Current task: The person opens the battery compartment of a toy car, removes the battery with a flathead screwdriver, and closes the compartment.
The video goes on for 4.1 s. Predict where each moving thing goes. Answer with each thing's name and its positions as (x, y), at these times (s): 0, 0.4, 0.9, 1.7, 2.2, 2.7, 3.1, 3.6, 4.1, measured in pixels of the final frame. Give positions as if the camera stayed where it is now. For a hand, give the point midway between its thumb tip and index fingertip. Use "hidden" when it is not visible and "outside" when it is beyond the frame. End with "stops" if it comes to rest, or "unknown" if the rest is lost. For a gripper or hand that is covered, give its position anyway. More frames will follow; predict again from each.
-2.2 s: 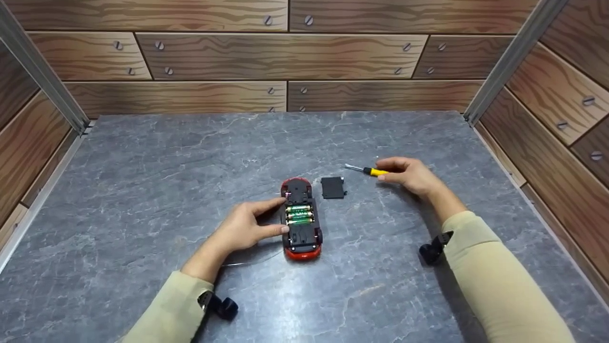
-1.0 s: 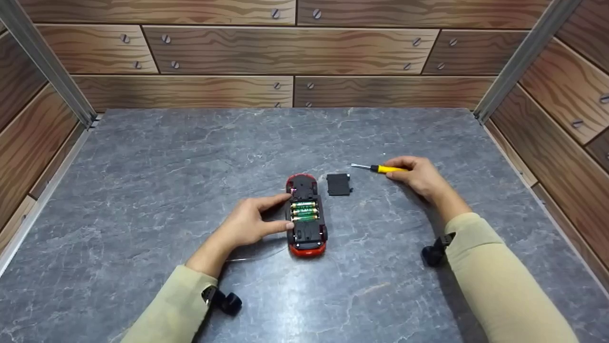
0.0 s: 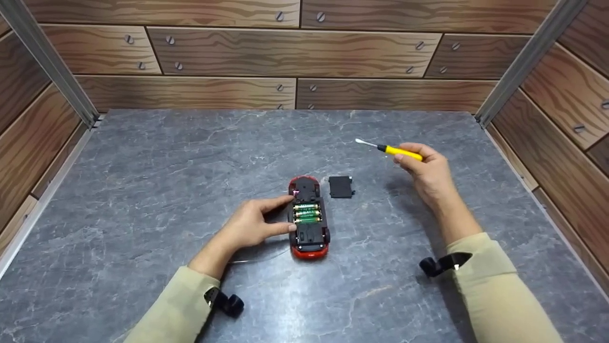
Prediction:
yellow-handled flathead screwdriver: (390, 151) (371, 154) (351, 175) (345, 186) (343, 187) (342, 186) (342, 187) (343, 188) (347, 189)
right hand: (402, 156) (387, 158) (365, 173) (354, 184) (350, 186) (353, 184) (351, 186) (352, 188) (360, 189)

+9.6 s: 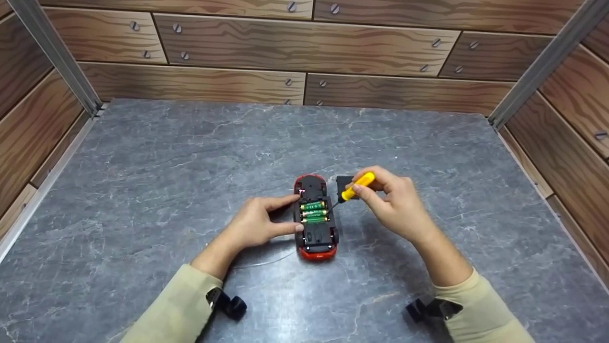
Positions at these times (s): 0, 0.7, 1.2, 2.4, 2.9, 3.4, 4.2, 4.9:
right hand: (360, 191) (359, 187) (361, 188) (371, 189) (376, 187) stops

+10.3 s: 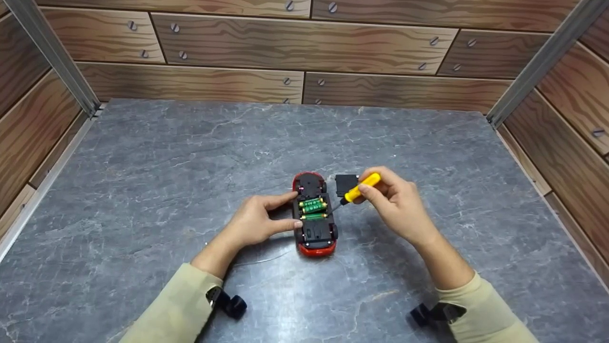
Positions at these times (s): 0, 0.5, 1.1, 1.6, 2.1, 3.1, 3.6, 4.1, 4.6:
right hand: (366, 190) (364, 191) (365, 192) (374, 192) (375, 191) (354, 195) (351, 194) (359, 193) (370, 191)

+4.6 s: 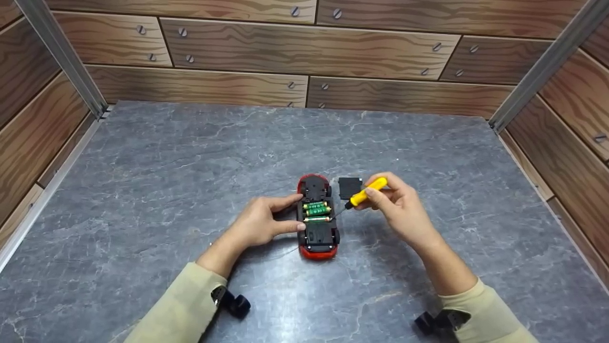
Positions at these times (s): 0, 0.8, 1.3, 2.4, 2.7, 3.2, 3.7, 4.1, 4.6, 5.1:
yellow-handled flathead screwdriver: (359, 197) (362, 196) (362, 196) (363, 196) (363, 196) (364, 202) (383, 182) (390, 168) (392, 165) (390, 170)
right hand: (372, 194) (378, 192) (378, 192) (378, 191) (378, 193) (379, 201) (399, 185) (406, 173) (408, 171) (403, 176)

